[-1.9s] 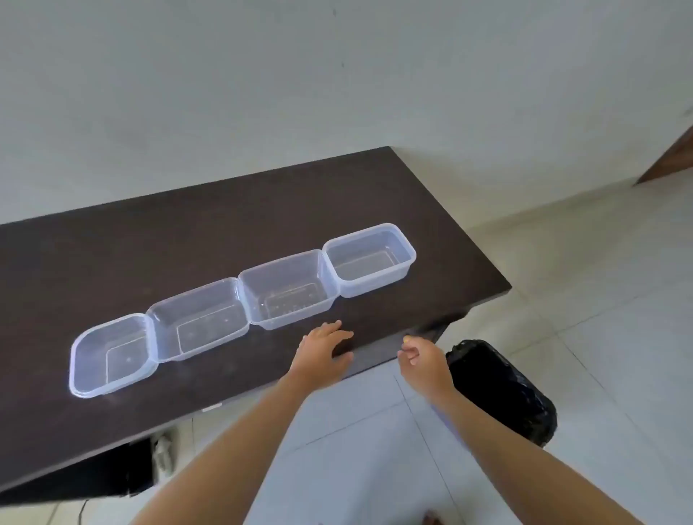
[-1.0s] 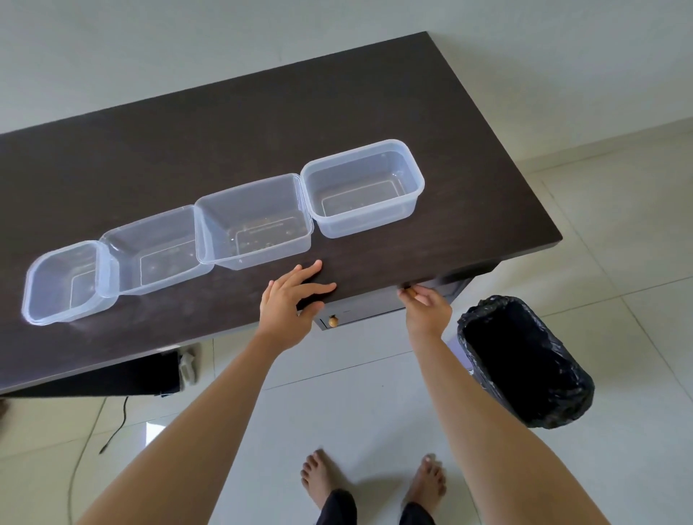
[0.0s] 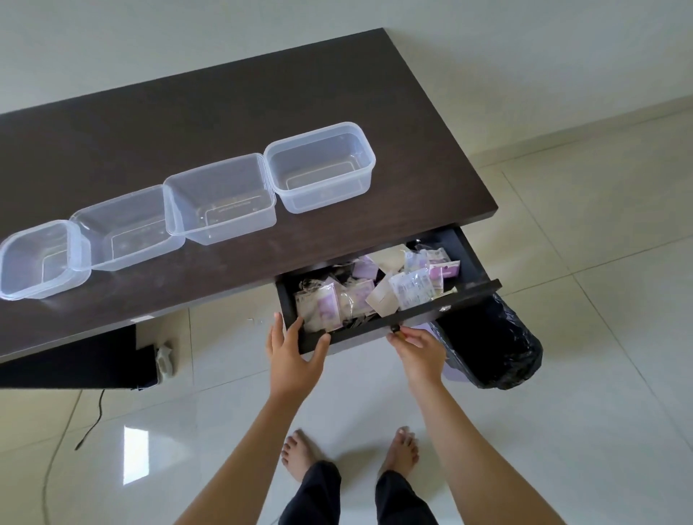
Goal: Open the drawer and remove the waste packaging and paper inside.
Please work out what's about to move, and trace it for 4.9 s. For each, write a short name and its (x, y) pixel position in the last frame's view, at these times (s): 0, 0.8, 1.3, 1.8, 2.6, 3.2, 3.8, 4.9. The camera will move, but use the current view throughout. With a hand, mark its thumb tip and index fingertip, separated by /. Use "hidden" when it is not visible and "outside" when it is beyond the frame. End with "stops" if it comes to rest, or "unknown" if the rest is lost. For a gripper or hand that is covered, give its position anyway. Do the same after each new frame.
black desk drawer: (381, 289) (394, 310) (393, 310) (389, 315) stops
bunch of clear and purple wrappers: (334, 302) (334, 302) (334, 302) (334, 302) (362, 300) (376, 303) (379, 272) (583, 271)
bunch of white printed packaging: (412, 286) (412, 286) (412, 286) (412, 286) (419, 318) (420, 313) (452, 270) (615, 291)
left hand: (326, 337)/(304, 318) (343, 390)/(310, 363) (345, 376)/(312, 356) (384, 347)/(334, 297) (388, 317)/(363, 280) (382, 315)/(371, 299) (385, 279)/(376, 280) (578, 264)/(571, 271)
right hand: (386, 337)/(396, 331) (405, 387)/(415, 379) (440, 377)/(449, 369) (423, 334)/(433, 270) (423, 323)/(421, 309) (423, 313)/(421, 310) (447, 270)/(446, 269) (613, 296)/(613, 296)

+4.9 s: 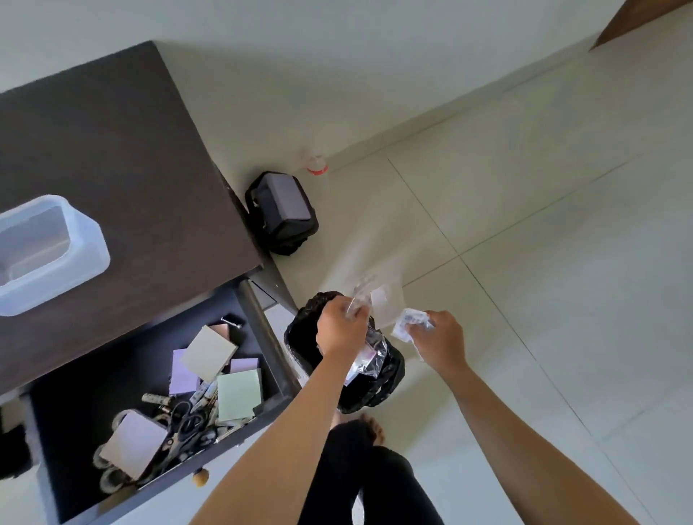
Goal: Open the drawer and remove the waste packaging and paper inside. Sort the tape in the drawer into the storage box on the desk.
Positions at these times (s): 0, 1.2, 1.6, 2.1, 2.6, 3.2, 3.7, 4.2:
bunch of clear and purple wrappers: (366, 314) (336, 340) (336, 340) hidden hidden hidden hidden hidden
bunch of white printed packaging: (410, 323) (352, 353) (348, 351) hidden hidden hidden hidden hidden
pale lilac sticky note pad: (134, 444) (134, 444) (134, 444) (134, 444) (136, 444) (150, 437) (157, 433) (174, 387)
black-handled scissors: (191, 422) (191, 422) (191, 422) (191, 422) (191, 422) (192, 426) (195, 408) (218, 367)
left hand: (365, 305)/(359, 314) (320, 343)/(310, 349) (345, 359)/(336, 360) (238, 417)/(250, 414) (106, 448)/(102, 435) (131, 445)/(132, 422) (142, 414)/(158, 402) (137, 393)/(150, 372)
right hand: (413, 326)/(419, 321) (351, 341)/(372, 328) (369, 350)/(381, 338) (273, 371)/(271, 364) (161, 423)/(162, 405) (201, 437)/(192, 408) (201, 408)/(197, 383) (217, 350)/(205, 344)

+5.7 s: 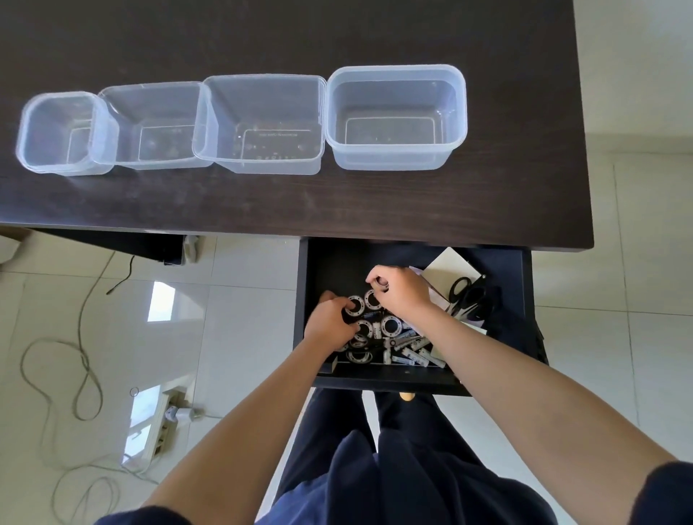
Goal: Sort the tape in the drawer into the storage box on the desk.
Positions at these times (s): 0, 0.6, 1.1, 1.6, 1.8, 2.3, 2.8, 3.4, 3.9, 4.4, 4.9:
pair of small tape rolls: (357, 316) (361, 318) (341, 287) (203, 210) (106, 163) (74, 140) stops
pair of small tape rolls: (376, 294) (383, 291) (388, 277) (251, 204) (165, 161) (93, 141) stops
pair of small tape rolls: hidden (339, 345) (339, 345) (339, 345) (339, 345) (339, 345) (339, 345) (339, 345) (345, 344) (351, 344) (366, 345)
left hand: (358, 322)/(351, 304) (354, 322)/(358, 309) (330, 289)/(336, 275) (182, 219)/(188, 203) (83, 169)/(84, 151) (39, 139)/(53, 126) (58, 158)/(61, 151) (320, 315)/(331, 304) (343, 340)/(353, 327) (352, 344)/(364, 336) (356, 343)/(361, 344)
right hand: (382, 286)/(368, 282) (390, 289)/(381, 280) (394, 277)/(382, 261) (233, 201)/(219, 169) (135, 154)/(116, 124) (51, 124)/(41, 107) (115, 172)/(106, 158) (372, 333)/(372, 322) (394, 332)/(384, 329) (393, 338)/(383, 325) (394, 341)/(390, 334)

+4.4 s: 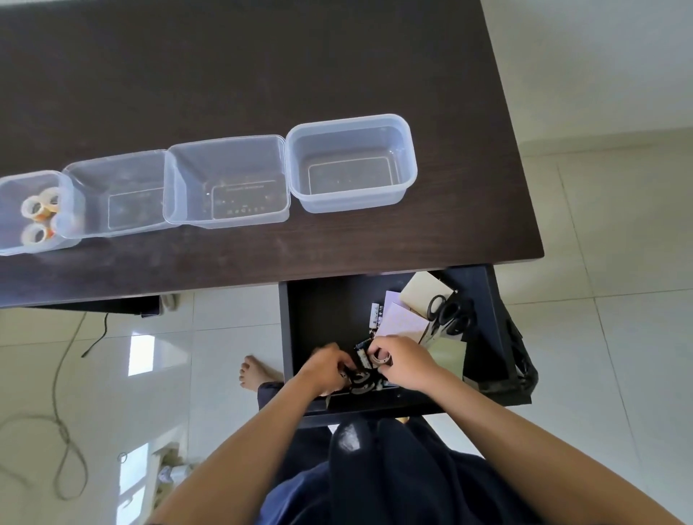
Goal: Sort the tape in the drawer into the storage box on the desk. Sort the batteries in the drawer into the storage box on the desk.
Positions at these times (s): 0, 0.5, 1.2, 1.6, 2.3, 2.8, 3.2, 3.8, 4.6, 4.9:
pair of small tape rolls: (342, 376) (356, 374) (359, 376) (341, 359) (30, 244) outside (14, 216) (14, 216) hidden hidden
small orange tape roll: (380, 356) (382, 355) (379, 352) (364, 330) (98, 240) (31, 221) (43, 227) (43, 227) hidden hidden
black scissors with dark blades: (363, 382) (363, 382) (363, 382) (363, 382) hidden hidden hidden hidden (375, 368) (357, 365)
left hand: (343, 376)/(353, 366) (347, 374)/(351, 374) (349, 374)/(358, 373) (330, 345)/(341, 348) (11, 233)/(14, 228) outside outside (202, 255)/(207, 248) (372, 381)/(374, 357) (359, 378)/(361, 357)
right hand: (381, 364)/(370, 353) (382, 367)/(377, 361) (381, 366)/(378, 357) (364, 343)/(360, 336) (87, 259)/(75, 245) (11, 219)/(6, 211) (28, 216)/(23, 210) (271, 307)/(265, 298) (430, 327)/(435, 304) (427, 327)/(427, 312)

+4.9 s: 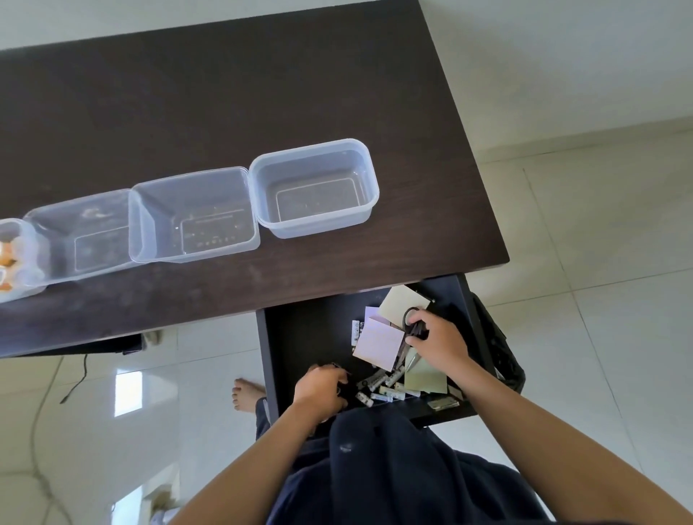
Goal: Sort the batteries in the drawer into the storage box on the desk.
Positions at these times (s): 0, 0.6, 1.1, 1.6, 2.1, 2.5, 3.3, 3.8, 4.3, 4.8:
pale lilac sticky note pad: (379, 344) (379, 344) (379, 344) (370, 332) (385, 333) (412, 315) (431, 314) (427, 320) (415, 318) (415, 321)
green sticky note pad: (426, 373) (426, 373) (426, 373) (426, 373) (426, 373) (426, 373) (426, 373) (417, 375) (400, 364) (400, 366)
black-handled scissors: (413, 334) (369, 335) (327, 316) (335, 313) stops
black scissors with dark blades: (342, 384) (316, 369) (297, 344) (301, 327) stops
left hand: (345, 397)/(346, 376) (324, 373)/(318, 374) (299, 352)/(293, 339) (329, 364)/(301, 329) (349, 390)/(346, 364) (356, 371)/(351, 340) (356, 379)/(362, 355) (376, 380)/(388, 352) (360, 385)/(371, 362) (359, 385)/(365, 361)
right hand: (407, 340)/(406, 325) (368, 330)/(367, 316) (329, 310)/(332, 310) (369, 353)/(379, 311) (382, 355)/(385, 322) (403, 346)/(407, 320) (410, 345)/(410, 335) (413, 368)/(434, 337) (395, 354)/(426, 331) (396, 374)/(425, 334)

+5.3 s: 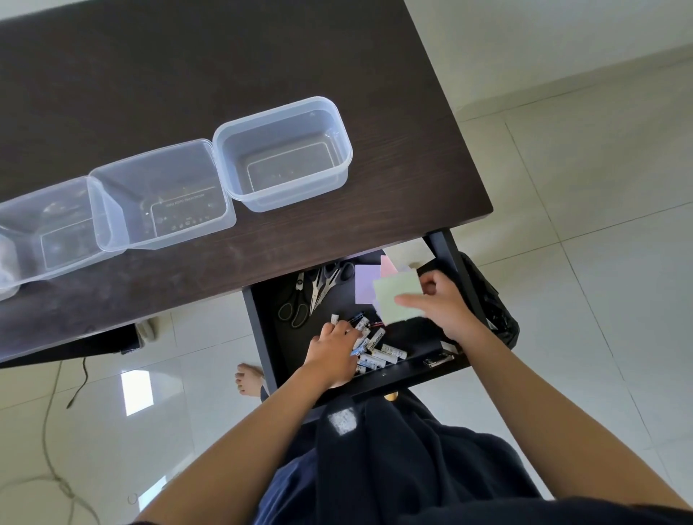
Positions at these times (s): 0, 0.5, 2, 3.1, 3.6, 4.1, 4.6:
pale lilac sticky note pad: (406, 289) (408, 294) (355, 285) stops
green sticky note pad: (398, 297) (370, 256) stops
handful of white batteries: (375, 349) (375, 349) (367, 345) (354, 357) (352, 363) (352, 362) (345, 355)
left hand: (356, 353)/(360, 328) (353, 353)/(355, 324) (348, 352)/(347, 304) (341, 379)/(340, 344) (343, 378)/(343, 362) (343, 381)/(341, 372) (330, 367)/(333, 359)
right hand: (394, 301)/(413, 285) (405, 307)/(427, 286) (378, 340)/(367, 313) (373, 366)/(367, 344) (356, 376)/(374, 367) (365, 374)/(376, 366) (368, 349)/(384, 347)

